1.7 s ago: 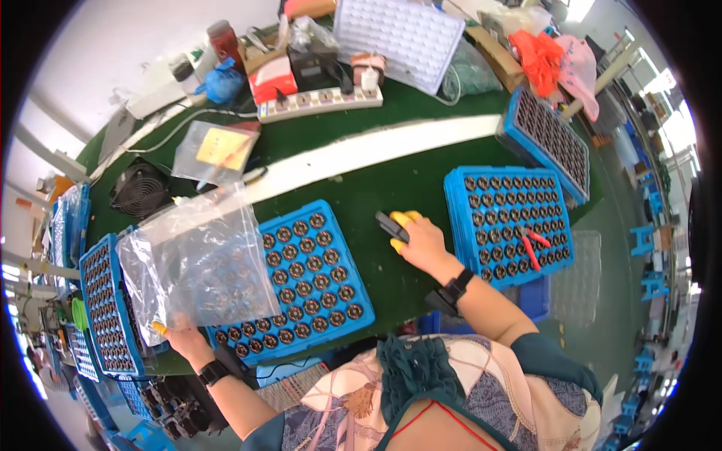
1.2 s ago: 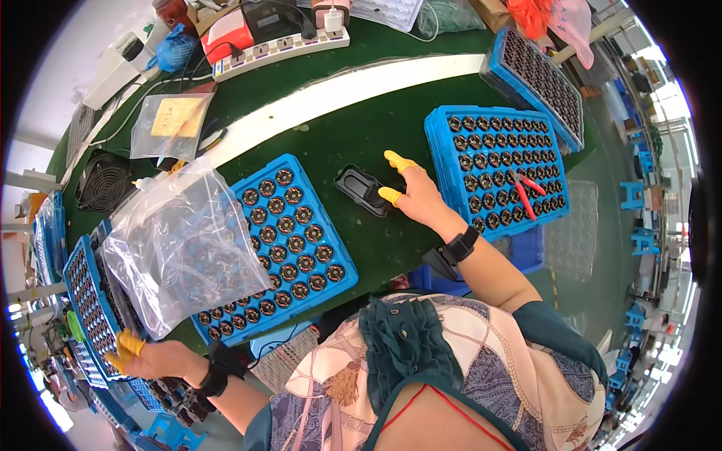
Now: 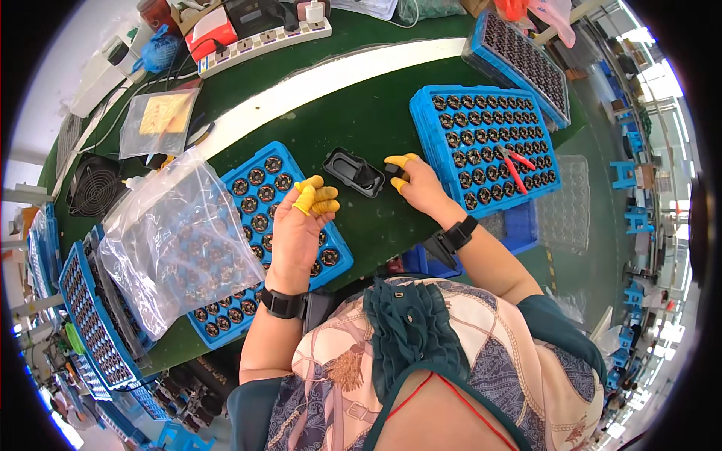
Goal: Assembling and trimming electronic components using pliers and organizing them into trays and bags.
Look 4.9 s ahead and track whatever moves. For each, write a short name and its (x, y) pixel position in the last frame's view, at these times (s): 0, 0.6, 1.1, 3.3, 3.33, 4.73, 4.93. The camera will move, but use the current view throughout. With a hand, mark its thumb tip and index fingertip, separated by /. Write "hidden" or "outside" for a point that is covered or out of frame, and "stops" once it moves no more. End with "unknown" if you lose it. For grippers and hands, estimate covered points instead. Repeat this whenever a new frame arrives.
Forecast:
small black cap: (393, 170) (362, 206) (372, 218) (362, 282) (363, 281) hidden hidden
left hand: (306, 188)/(320, 181) (357, 213)/(365, 192) (360, 223)/(369, 204) (334, 175)/(355, 171) (333, 174)/(354, 171) (334, 175)/(354, 170) (327, 172)/(345, 166)
right hand: (395, 183)/(388, 162) (382, 219)/(367, 193) (383, 237)/(366, 203) (371, 275)/(348, 277) (372, 275)/(348, 277) (369, 298)/(338, 303) (364, 295)/(331, 296)

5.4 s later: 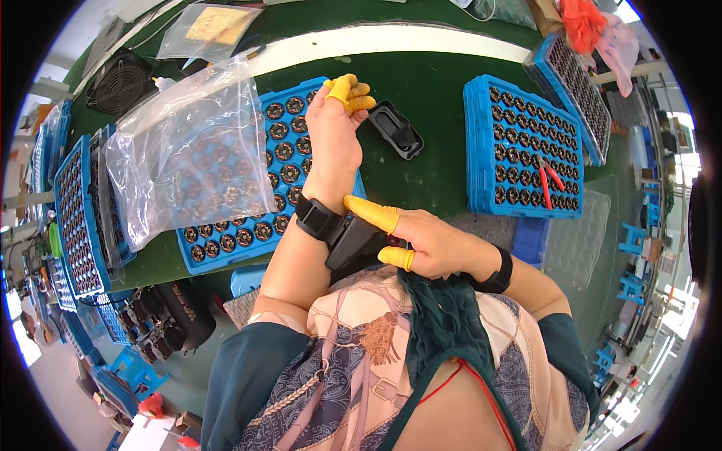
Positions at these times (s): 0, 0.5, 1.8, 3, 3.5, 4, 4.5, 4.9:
small black cap: (404, 139) (404, 139) (417, 161) (439, 234) (433, 253) (440, 264) hidden hidden
left hand: (335, 84)/(352, 80) (371, 106)/(378, 95) (412, 175)/(416, 142) (425, 241)/(452, 223) (423, 268)/(456, 249) (427, 268)/(454, 256) (430, 274)/(460, 270) (438, 279)/(467, 276)
right hand: (384, 257)/(350, 204) (421, 185)/(407, 154) (434, 169)/(419, 161) (425, 177)/(409, 178) (407, 175)/(391, 178) (407, 175)/(388, 180) (406, 177)/(388, 179) (404, 174)/(383, 175)

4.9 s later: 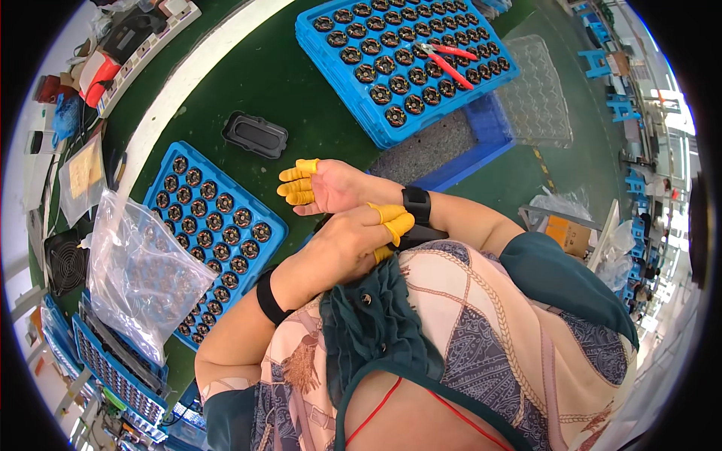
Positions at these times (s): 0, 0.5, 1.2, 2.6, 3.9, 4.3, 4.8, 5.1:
black oblong plastic case: (255, 135) (255, 135) (255, 135) (256, 130) (238, 131) (353, 207) (444, 218) (399, 232)
left hand: (380, 247)/(405, 229) (365, 243)/(368, 193) (367, 250)/(375, 222) (295, 203)/(284, 184) (330, 226)/(318, 211) (291, 217)/(275, 209) (419, 215)/(412, 196) (385, 230)/(382, 212)
right hand: (298, 162)/(281, 178) (298, 146)/(281, 160) (295, 152)/(274, 160) (293, 157)/(280, 108) (261, 152)/(259, 116) (378, 209)/(349, 177) (468, 229)/(443, 198) (470, 210)/(465, 190)

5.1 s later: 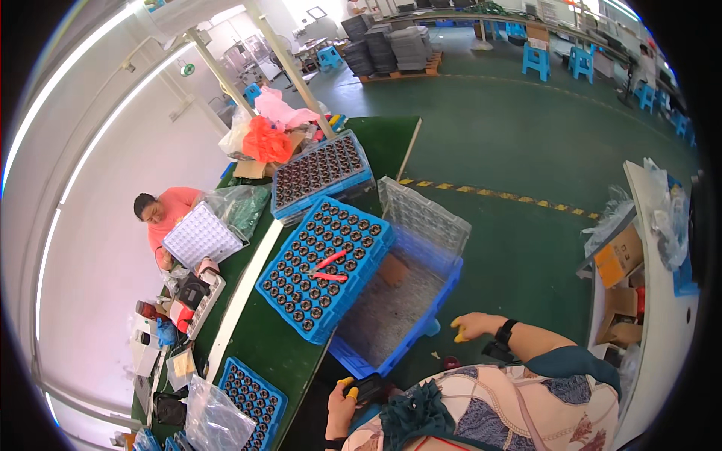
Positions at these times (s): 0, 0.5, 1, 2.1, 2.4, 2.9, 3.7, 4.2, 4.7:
black oblong plastic case: (367, 389) (372, 412) (381, 423) (385, 389) (406, 369) (382, 354) (268, 353) (235, 357) (235, 357)
left hand: (356, 390)/(355, 379) (364, 418)/(363, 411) (382, 430)/(388, 425) (372, 394)/(376, 387) (389, 378)/(393, 368) (362, 364)/(362, 355) (281, 359)/(265, 348) (298, 357)/(300, 347) (272, 363)/(269, 345)
right hand: (457, 343)/(452, 327) (481, 356)/(472, 350) (454, 357)/(451, 353) (482, 272)/(453, 291) (499, 260)/(465, 283) (491, 254)/(453, 286) (306, 304)/(300, 334) (276, 346)/(284, 365) (271, 339)/(275, 354)

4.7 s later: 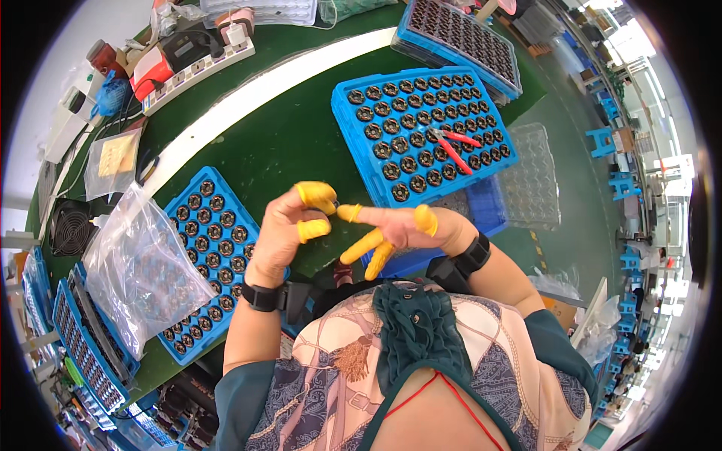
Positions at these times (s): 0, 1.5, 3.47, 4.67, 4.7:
left hand: (332, 228)/(330, 193) (330, 193)/(333, 178) (352, 206)/(359, 199) (303, 178)/(307, 165) (302, 181)/(305, 166)
right hand: (412, 213)/(341, 215) (368, 157)/(318, 162) (357, 181)/(311, 152) (406, 140)/(348, 136) (399, 141)/(346, 138)

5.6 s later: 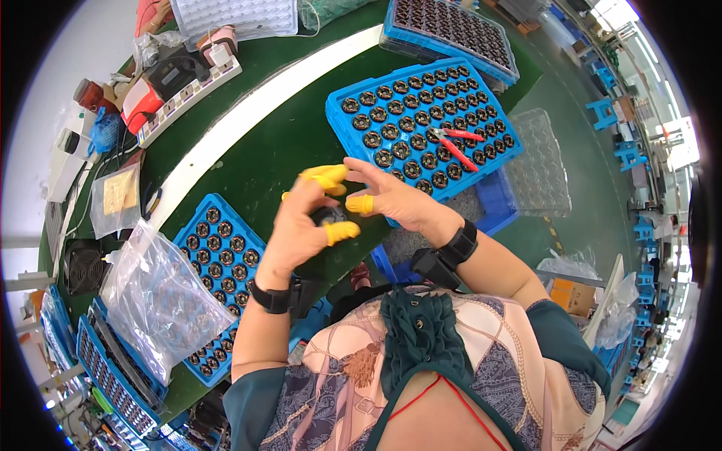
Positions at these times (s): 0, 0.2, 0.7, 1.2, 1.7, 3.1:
black oblong plastic case: (327, 216) (327, 216) (327, 216) (327, 216) (316, 227) (568, 319)
left hand: (354, 225)/(351, 186) (367, 227)/(370, 201) (332, 217)/(335, 198) (317, 196)/(320, 183) (276, 220)/(274, 203) (504, 313)/(509, 285)
right hand: (344, 204)/(342, 166) (341, 210)/(338, 166) (353, 212)/(344, 173) (353, 202)/(347, 174) (347, 234)/(332, 196) (525, 320)/(532, 297)

